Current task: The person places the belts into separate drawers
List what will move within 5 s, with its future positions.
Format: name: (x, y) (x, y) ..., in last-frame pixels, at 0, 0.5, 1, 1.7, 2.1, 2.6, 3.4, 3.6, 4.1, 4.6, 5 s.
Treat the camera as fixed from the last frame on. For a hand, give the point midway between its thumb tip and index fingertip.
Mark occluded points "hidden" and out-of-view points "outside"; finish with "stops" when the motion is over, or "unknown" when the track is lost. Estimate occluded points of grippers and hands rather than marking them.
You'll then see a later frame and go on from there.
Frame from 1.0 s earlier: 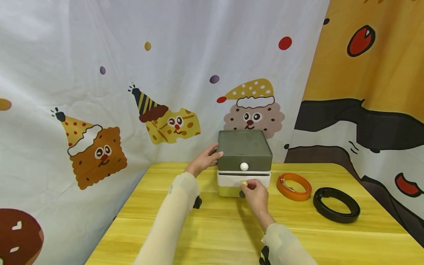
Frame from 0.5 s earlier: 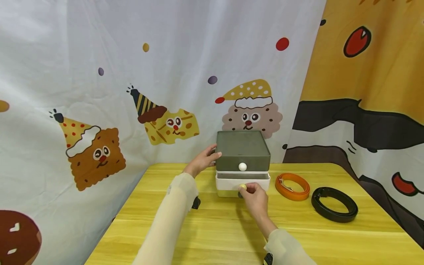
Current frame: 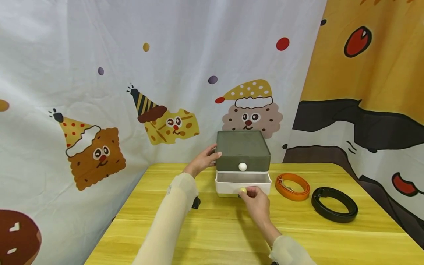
white drawer with yellow knob: (242, 185) (243, 187) (243, 189) (244, 192) stops
right hand: (244, 193) (244, 197) (244, 201) (245, 205) (245, 207) (245, 209) (262, 209) (273, 207) (296, 200) (322, 194) (345, 194)

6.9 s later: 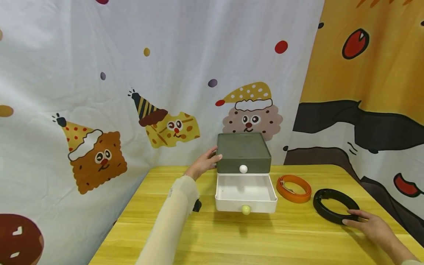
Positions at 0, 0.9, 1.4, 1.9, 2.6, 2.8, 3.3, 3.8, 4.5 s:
coiled black belt: (337, 207) (337, 208) (333, 207) (334, 205) (318, 189) (312, 188) (299, 185) (288, 186) (270, 188)
right hand: (348, 218) (349, 222) (346, 219) (347, 217) (332, 203) (326, 201) (313, 198) (303, 199) (285, 199)

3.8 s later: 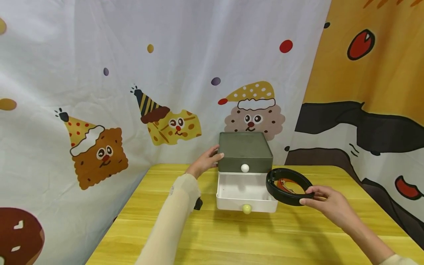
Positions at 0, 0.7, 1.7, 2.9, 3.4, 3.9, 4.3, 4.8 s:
coiled black belt: (290, 186) (273, 188) (258, 189) (247, 189) (246, 187) stops
right hand: (304, 199) (287, 199) (272, 198) (259, 195) (253, 193) (254, 189) (255, 186) (255, 185)

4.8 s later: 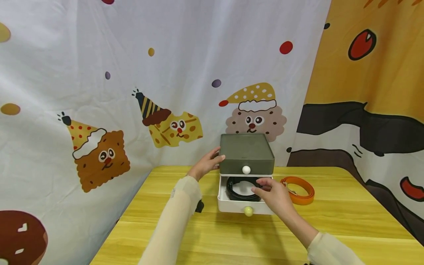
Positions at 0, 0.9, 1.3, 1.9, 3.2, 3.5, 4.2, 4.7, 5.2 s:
white drawer with yellow knob: (248, 203) (248, 203) (248, 203) (248, 203) (249, 201) (249, 199) (248, 194) (247, 191) (247, 188)
right hand: (256, 187) (257, 198) (257, 204) (253, 214) (250, 211) (249, 208) (248, 202) (248, 199) (247, 195)

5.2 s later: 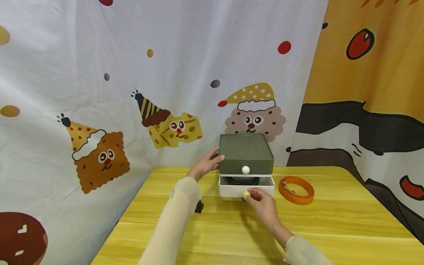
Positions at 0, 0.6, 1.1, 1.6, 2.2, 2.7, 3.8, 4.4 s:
right hand: (247, 195) (247, 193) (246, 190) (246, 189) (246, 187) stops

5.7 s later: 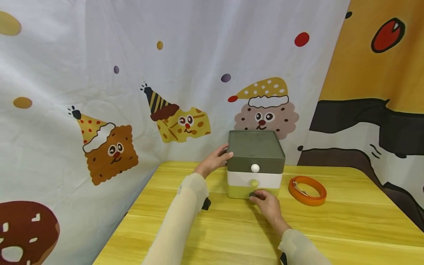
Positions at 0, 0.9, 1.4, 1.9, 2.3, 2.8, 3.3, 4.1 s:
yellow-green drawer with dark knob: (252, 193) (253, 196) (254, 199) (254, 201) (254, 203) (254, 203) (255, 205) (255, 208)
right hand: (254, 197) (254, 202) (255, 207) (255, 210) (255, 213) (255, 215) (256, 219) (255, 224)

